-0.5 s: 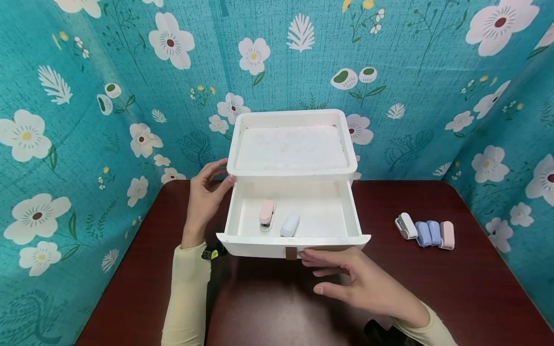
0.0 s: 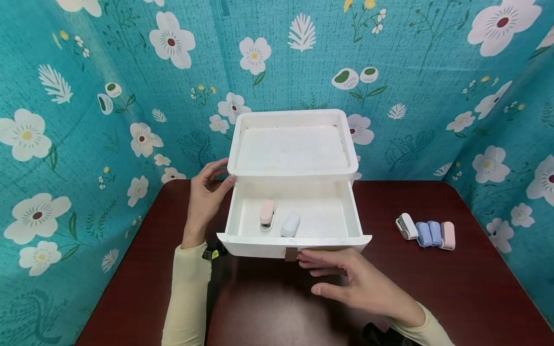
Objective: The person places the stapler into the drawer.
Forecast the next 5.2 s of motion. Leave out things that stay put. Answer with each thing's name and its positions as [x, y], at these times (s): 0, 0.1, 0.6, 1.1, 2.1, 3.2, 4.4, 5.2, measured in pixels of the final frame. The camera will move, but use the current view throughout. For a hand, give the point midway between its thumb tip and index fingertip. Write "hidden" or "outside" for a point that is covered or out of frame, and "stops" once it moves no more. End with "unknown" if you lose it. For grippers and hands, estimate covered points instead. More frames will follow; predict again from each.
white plastic drawer with brown tab: [292, 247] [292, 247] [292, 247] [292, 247] [292, 246] [293, 241] [293, 214] [293, 200]
right hand: [310, 270] [309, 270] [306, 271] [301, 269] [295, 264] [299, 257] [299, 227] [297, 212]

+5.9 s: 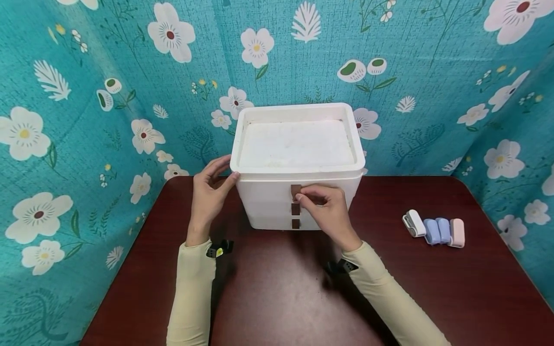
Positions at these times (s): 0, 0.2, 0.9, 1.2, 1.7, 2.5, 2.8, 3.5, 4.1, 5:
right hand: [301, 196] [300, 194] [303, 197] [310, 199] [328, 198] [369, 195] [378, 197] [402, 198] [407, 203] [402, 209]

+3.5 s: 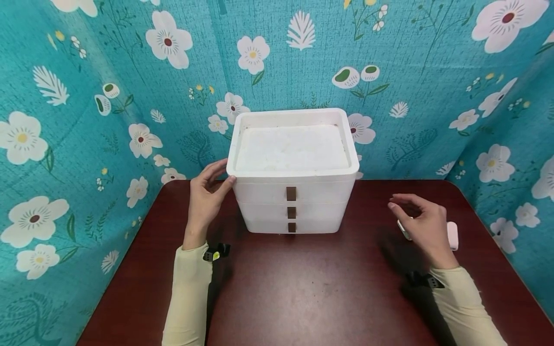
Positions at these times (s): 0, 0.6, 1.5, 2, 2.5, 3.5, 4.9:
white plastic drawer with brown tab: [292, 210] [292, 210] [292, 210] [292, 210] [292, 210] [291, 212] [294, 256]
right hand: [396, 201] [401, 206] [397, 212] [371, 214] [336, 220] [300, 218] [300, 272]

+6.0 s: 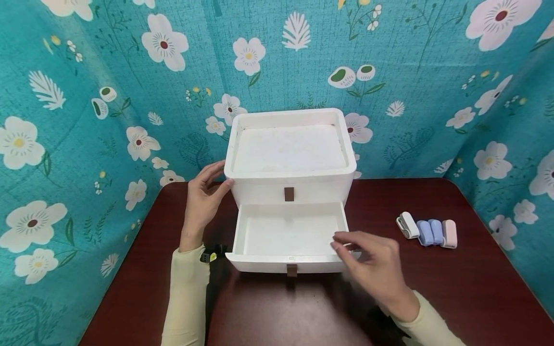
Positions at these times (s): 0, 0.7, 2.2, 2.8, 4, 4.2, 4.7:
white mini stapler: [408, 225] [408, 225] [408, 225] [408, 225] [403, 223] [402, 221] [397, 212]
right hand: [337, 240] [398, 196] [415, 200] [414, 209] [410, 217] [410, 214] [406, 204]

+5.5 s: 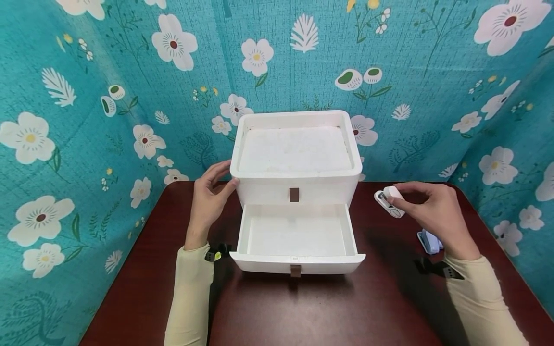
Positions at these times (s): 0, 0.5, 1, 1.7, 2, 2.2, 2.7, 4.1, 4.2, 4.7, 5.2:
white mini stapler: [390, 201] [371, 198] [336, 204] [290, 215] [281, 226] [281, 229] [277, 241] stops
right hand: [398, 192] [375, 192] [338, 203] [294, 218] [284, 228] [284, 230] [281, 245] [274, 246] [275, 247] [289, 233] [335, 214]

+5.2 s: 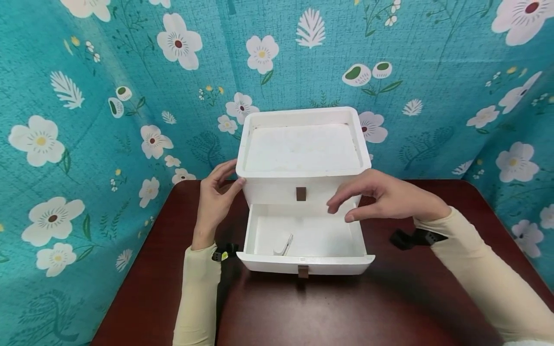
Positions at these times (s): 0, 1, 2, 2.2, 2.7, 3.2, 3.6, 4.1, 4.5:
blue mini stapler: [442, 238] [442, 238] [442, 238] [444, 241] [438, 241] [428, 242] [428, 241] [424, 231] [410, 218]
right hand: [343, 215] [433, 211] [452, 228] [452, 229] [443, 234] [431, 239] [431, 237] [428, 226] [416, 213]

